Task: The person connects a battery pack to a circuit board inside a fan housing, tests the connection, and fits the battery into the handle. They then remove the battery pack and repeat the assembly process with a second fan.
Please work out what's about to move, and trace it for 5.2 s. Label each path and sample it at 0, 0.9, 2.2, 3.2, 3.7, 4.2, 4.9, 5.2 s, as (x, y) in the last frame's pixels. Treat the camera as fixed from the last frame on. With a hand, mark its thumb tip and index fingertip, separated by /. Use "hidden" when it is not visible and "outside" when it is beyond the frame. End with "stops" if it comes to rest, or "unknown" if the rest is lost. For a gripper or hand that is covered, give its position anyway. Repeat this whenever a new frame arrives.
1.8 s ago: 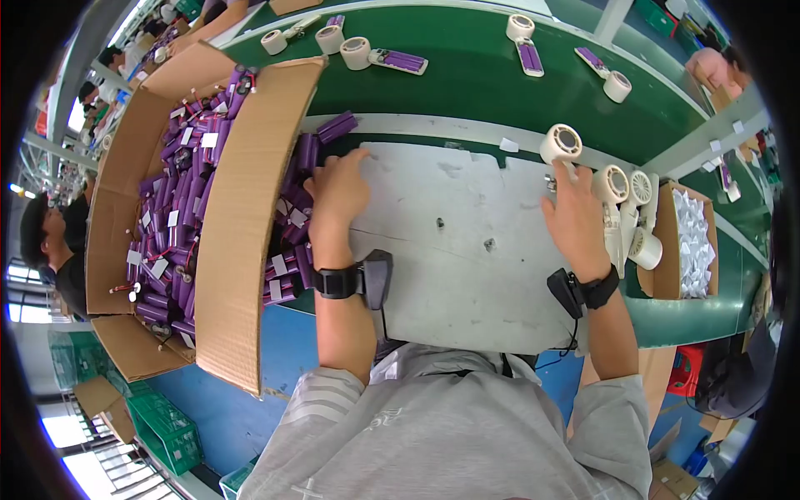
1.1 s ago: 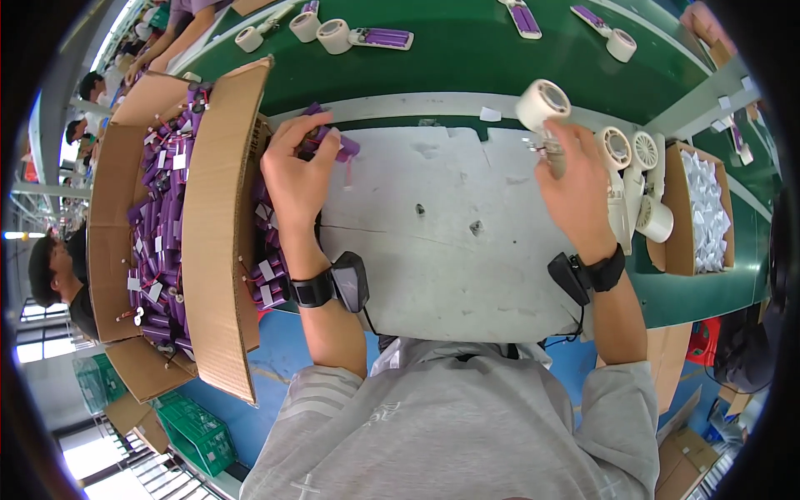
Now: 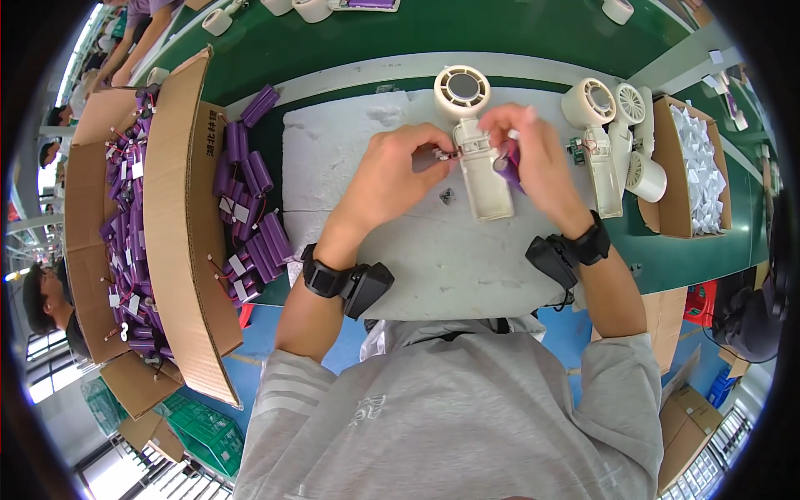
purple battery pack: (510, 166) (498, 158) (492, 170) (502, 166) (491, 186) (496, 196) (504, 194) (506, 193)
left hand: (449, 166)/(448, 149) (453, 153)/(452, 146) (448, 166)/(459, 155) (460, 144)/(455, 148) (459, 143)/(457, 149) (446, 169)/(459, 143) (444, 164)/(452, 144) (447, 161)/(454, 137)
right hand: (506, 112)/(488, 124) (464, 154)/(466, 148) (468, 169)/(470, 162) (469, 165)/(473, 151) (465, 161)/(470, 159) (465, 172)/(471, 168) (468, 164)/(474, 166) (470, 160)/(476, 165)

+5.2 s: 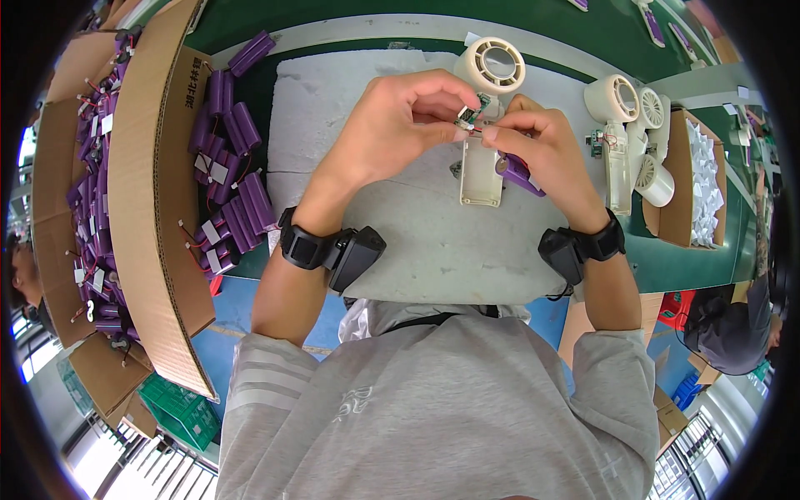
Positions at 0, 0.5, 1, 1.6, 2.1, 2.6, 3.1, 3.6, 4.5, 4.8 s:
left hand: (461, 132)/(474, 107) (459, 131)/(471, 110) (468, 132)/(479, 111) (465, 126)/(483, 100) (463, 126)/(477, 103) (465, 129)/(477, 107) (475, 144)/(482, 108) stops
right hand: (486, 134)/(489, 140) (487, 133)/(490, 142) (491, 134)/(495, 139) (487, 129)/(485, 107) (488, 126)/(488, 93) (485, 125)/(487, 98) (493, 126)/(497, 108) (491, 132)/(496, 117) (493, 127)/(496, 110) (493, 127)/(497, 109)

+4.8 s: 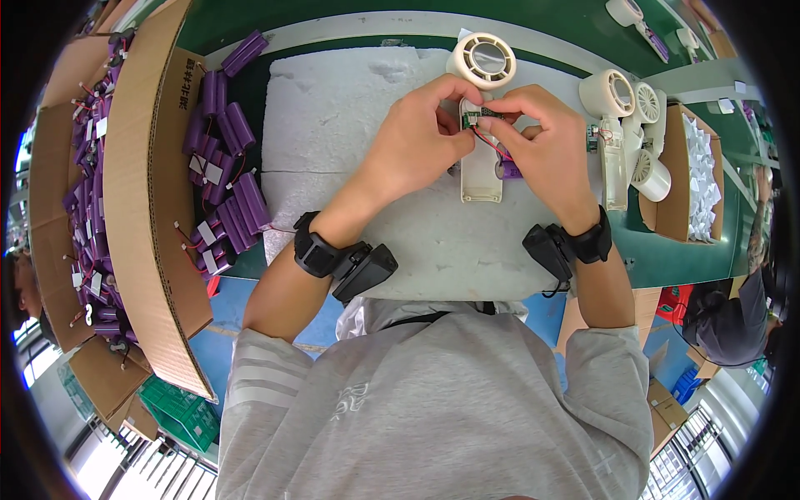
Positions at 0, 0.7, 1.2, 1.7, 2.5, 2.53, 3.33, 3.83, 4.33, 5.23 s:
purple battery pack: (509, 167) (506, 168) (522, 164) (520, 163) (521, 165) (521, 164) (531, 146) (522, 189) (511, 186) (491, 161)
left hand: (470, 137)/(475, 107) (469, 126)/(489, 109) stops
right hand: (487, 122)/(490, 105) (485, 131)/(492, 120) (538, 179)/(542, 168) (535, 181)/(538, 171) (540, 177)/(542, 172) (539, 178)/(542, 172) (580, 103)/(579, 54) (536, 212)/(506, 125) (514, 229)/(500, 143) (495, 198)/(495, 163)

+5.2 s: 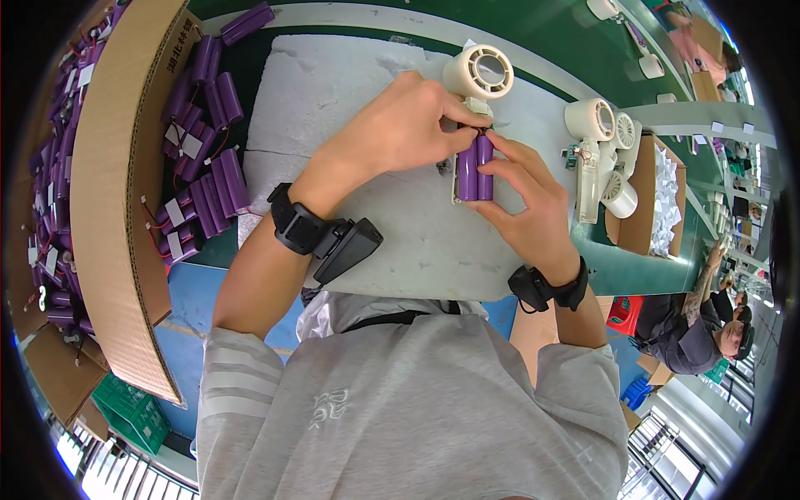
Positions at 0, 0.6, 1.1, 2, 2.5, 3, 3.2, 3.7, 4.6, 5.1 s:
white handheld fan housing: (475, 119) (478, 120) (470, 122) outside stops
purple battery pack: (475, 167) (473, 166) (463, 171) outside stops
white handheld fan housing: (605, 9) (605, 9) (605, 9) outside outside (523, 169) (524, 153) (512, 118) (475, 133) (475, 133)
purple battery pack: (222, 100) (222, 100) (222, 100) (222, 100) (222, 100) (239, 66) (246, 54) (262, 30) (489, 103) (574, 148)
left hand: (465, 139)/(485, 119) (466, 164)/(489, 122) (454, 168)/(480, 119) (389, 111)/(388, 68) (379, 72)/(367, 35) (298, 61)/(274, 31) (271, 70)/(273, 27) (261, 46)/(263, 13) (449, 117)/(416, 108) (442, 160)/(441, 118)
right hand: (477, 202)/(484, 169) (466, 173)/(479, 133) (469, 196)/(472, 148) (581, 25)/(589, 18) unknown

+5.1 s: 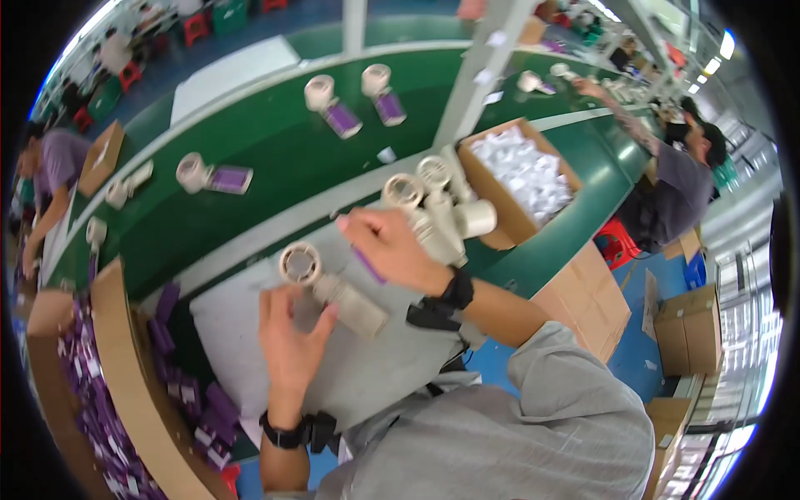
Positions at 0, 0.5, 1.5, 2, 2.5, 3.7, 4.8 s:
purple battery pack: (370, 260) (354, 272) (350, 301) (354, 297) (359, 292) (354, 283) (351, 285)
left hand: (332, 315)/(309, 294) (339, 308)/(326, 289) (313, 307)/(318, 289) (325, 309)/(327, 293) (321, 299)/(325, 298) (324, 306)/(314, 286) (325, 301)/(323, 280)
right hand: (341, 228)/(361, 250) (340, 283)/(343, 269) (343, 305)/(339, 301) (341, 311)/(341, 299) (339, 304)/(340, 298) (337, 292)/(338, 289) (340, 292)/(328, 271)

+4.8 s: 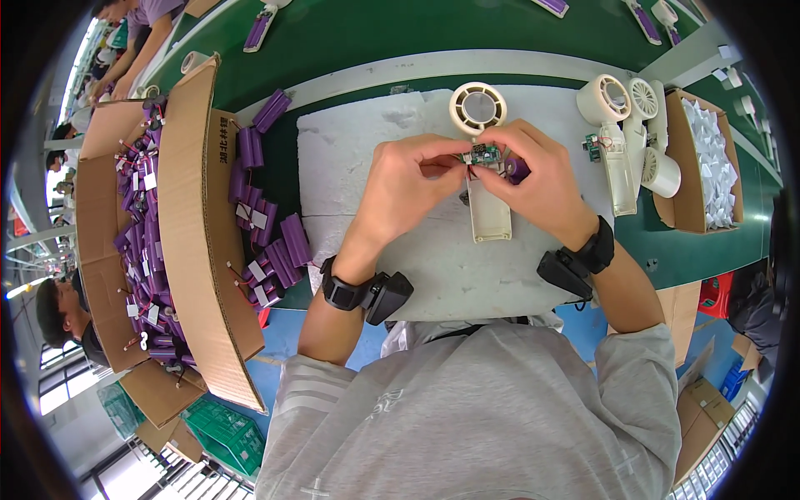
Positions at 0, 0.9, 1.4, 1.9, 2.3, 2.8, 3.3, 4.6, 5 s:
purple battery pack: (515, 169) (529, 171) (527, 173) (527, 169) (532, 182) (542, 186) (536, 182) (523, 184) (507, 225)
left hand: (461, 171)/(468, 146) (468, 176)/(478, 155) (464, 176)/(481, 149) (463, 168)/(484, 147) (471, 172)/(496, 153) (481, 179)/(499, 155) (483, 179)/(496, 152) (476, 175)/(492, 149) (469, 180)/(483, 150)
right hand: (484, 169)/(482, 139) (495, 173)/(495, 155) (494, 169)/(494, 152) (491, 165)/(499, 150) (507, 194)/(507, 161) (561, 187)/(559, 169) (547, 198)/(551, 193) (525, 198)/(511, 153) (528, 256)/(481, 176)

